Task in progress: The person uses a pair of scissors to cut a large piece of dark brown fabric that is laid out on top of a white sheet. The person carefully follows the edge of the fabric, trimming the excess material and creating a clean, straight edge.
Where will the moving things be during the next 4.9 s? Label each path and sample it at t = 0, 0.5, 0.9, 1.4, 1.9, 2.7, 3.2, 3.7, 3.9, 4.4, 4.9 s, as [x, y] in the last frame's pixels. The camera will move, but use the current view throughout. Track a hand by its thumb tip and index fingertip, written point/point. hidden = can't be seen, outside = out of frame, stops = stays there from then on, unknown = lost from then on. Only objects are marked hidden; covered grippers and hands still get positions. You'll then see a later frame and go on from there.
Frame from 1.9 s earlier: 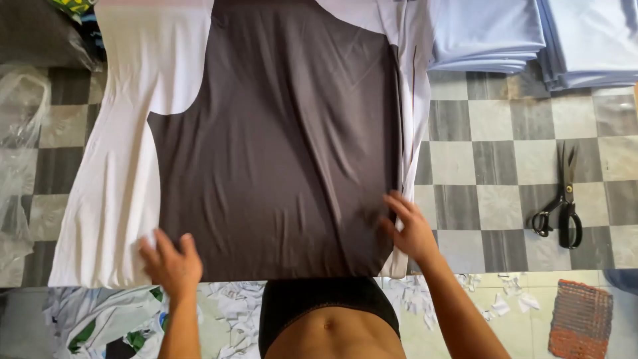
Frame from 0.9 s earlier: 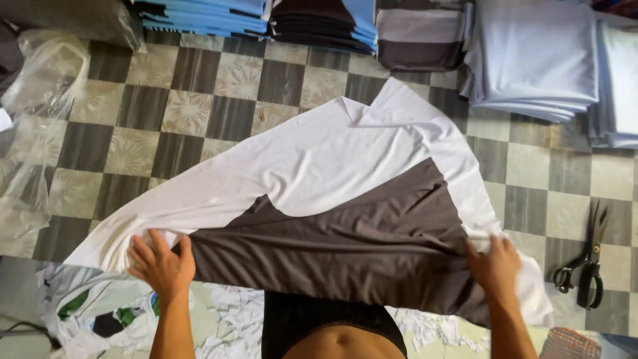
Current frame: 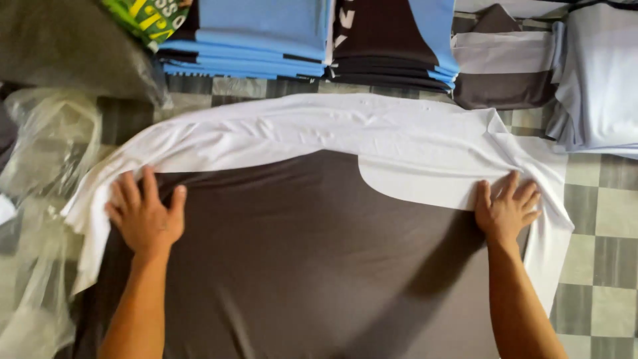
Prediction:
dark brown and white fabric: [314, 234] [312, 221] [320, 215] [353, 222] [356, 220] [408, 263] [391, 282] [392, 288] stops
left hand: [180, 189]/[145, 168] [200, 184]/[171, 156] [216, 242]/[187, 220] [241, 243]/[210, 217] [263, 333]/[226, 315] outside outside outside outside outside outside
right hand: [486, 182]/[518, 173] [479, 202]/[512, 191] [472, 278]/[498, 264] [497, 288]/[528, 278] [620, 336]/outside outside outside outside outside outside outside

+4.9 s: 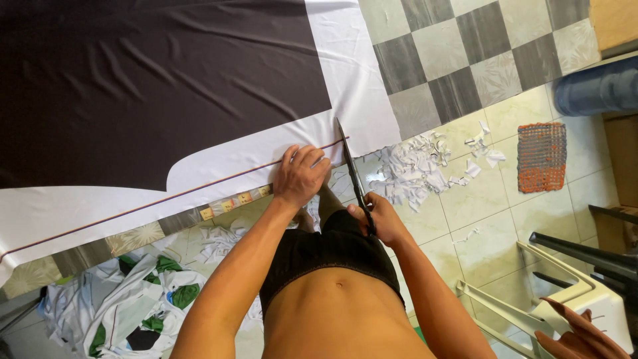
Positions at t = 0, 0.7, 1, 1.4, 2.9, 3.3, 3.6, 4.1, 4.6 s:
dark brown and white fabric: [174, 95] [168, 85] [167, 84] [166, 84] [161, 101] [160, 103] [158, 103] [160, 105] [152, 106]
black-handled scissors: [354, 177] [347, 157] [345, 152] [342, 150] [339, 148] [338, 146] [334, 140] [335, 136] [332, 133]
left hand: [327, 163]/[325, 163] [327, 167]/[326, 166] [327, 168]/[326, 167] [326, 170]/[327, 168] [337, 212]/[333, 214] [338, 220]/[333, 221] [339, 228]/[333, 231] [341, 236]/[330, 237] [279, 173]/[262, 142]
right hand: [348, 206]/[359, 210] [338, 183]/[354, 200] [338, 177]/[350, 195] [332, 171]/[346, 190] [332, 169]/[342, 185] [329, 165]/[342, 182] [326, 158]/[337, 175] [325, 153]/[336, 171] [320, 148]/[332, 167]

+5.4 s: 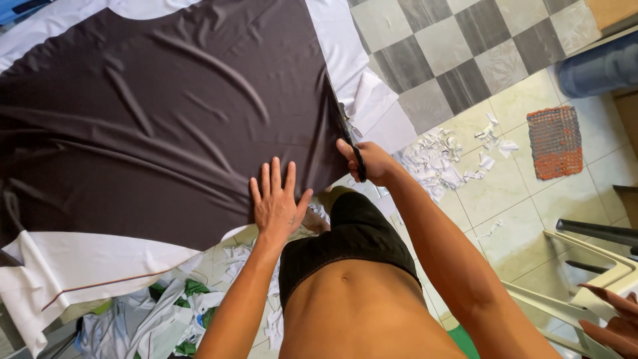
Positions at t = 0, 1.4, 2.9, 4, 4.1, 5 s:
dark brown and white fabric: [179, 130] [173, 113] [162, 101] [167, 101] [166, 101] [175, 102]
black-handled scissors: [345, 127] [344, 111] [330, 69] [322, 34] [320, 31] [313, 8]
left hand: [311, 191]/[291, 163] [234, 179]/[204, 159] stops
right hand: [335, 142]/[347, 160] [336, 124]/[347, 146] [320, 80]/[339, 95] [313, 44]/[331, 61] [313, 42]/[332, 61] [302, 12]/[321, 29]

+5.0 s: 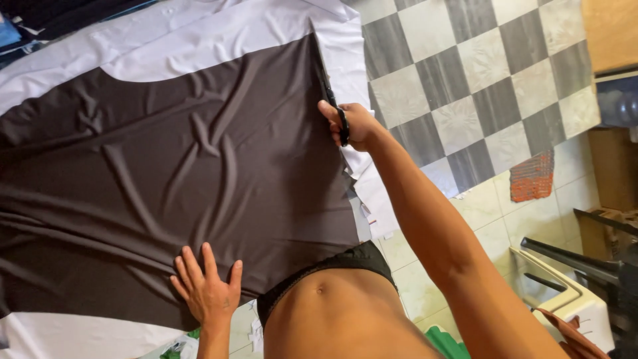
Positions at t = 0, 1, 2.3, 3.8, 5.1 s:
dark brown and white fabric: [174, 179] [159, 208] [248, 196] [275, 191] [269, 194]
black-handled scissors: [331, 98] [369, 204] [443, 124] [402, 120] [376, 134]
left hand: [238, 262]/[204, 246] [97, 323]/[50, 328] [377, 174]/[353, 158] [384, 164]/[359, 148] [389, 169]/[364, 150]
right hand: [319, 102]/[337, 118] [372, 232]/[395, 239] [484, 132]/[489, 126] [431, 133]/[436, 123] [398, 151]/[408, 138]

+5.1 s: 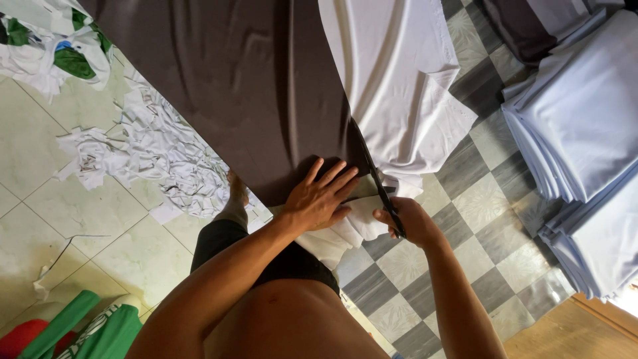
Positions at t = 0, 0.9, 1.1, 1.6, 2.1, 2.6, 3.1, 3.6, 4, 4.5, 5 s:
dark brown and white fabric: [289, 90] [280, 81] [280, 82] [278, 83] [278, 82] [276, 78] [270, 72] [259, 59] [256, 55] [251, 50] [238, 33]
black-handled scissors: [380, 186] [373, 179] [370, 173] [367, 171] [365, 162] [358, 151] [351, 140] [342, 123] [338, 116] [332, 104] [324, 88]
left hand: [348, 210]/[360, 180] [310, 164]/[294, 123] [309, 165]/[288, 122] [306, 165]/[280, 120] [306, 166]/[281, 119] [305, 166]/[279, 118] [307, 167]/[279, 120] [306, 168]/[269, 119] stops
right hand: [370, 212]/[383, 219] [365, 204]/[374, 213] [362, 202]/[372, 212] [361, 200]/[370, 210] [356, 187]/[369, 198] [347, 176]/[362, 187] [341, 165]/[357, 179] [334, 145]/[350, 162] [328, 134]/[346, 152] [322, 126]/[341, 144] [313, 105]/[330, 126]

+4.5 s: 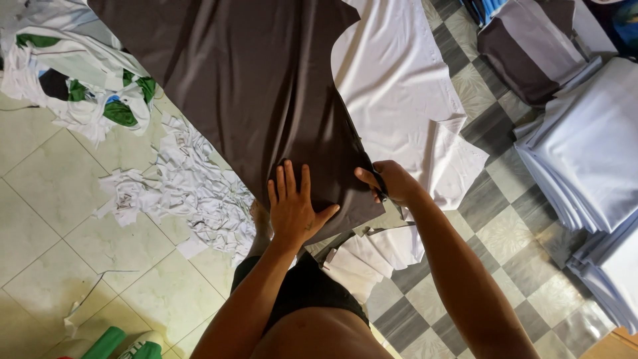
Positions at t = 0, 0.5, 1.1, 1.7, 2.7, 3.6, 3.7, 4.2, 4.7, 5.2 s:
dark brown and white fabric: [291, 110] [281, 97] [242, 58] [247, 34] [259, 11] stops
black-handled scissors: [362, 152] [354, 138] [336, 128] [322, 116] [292, 76] [304, 83] [303, 78] [296, 64] [294, 49] [303, 33]
left hand: [338, 208]/[305, 166] [336, 210]/[305, 166] [257, 157]/[239, 118] [203, 99]/[189, 49] [159, 2]/outside stops
right hand: [354, 171]/[370, 186] [345, 153]/[360, 170] [323, 143]/[336, 163] [305, 129]/[317, 154] [271, 75]/[270, 106] [278, 90]/[289, 119] [277, 87]/[284, 116] [272, 64]/[274, 95] [271, 43]/[266, 73] [282, 28]/[274, 56]

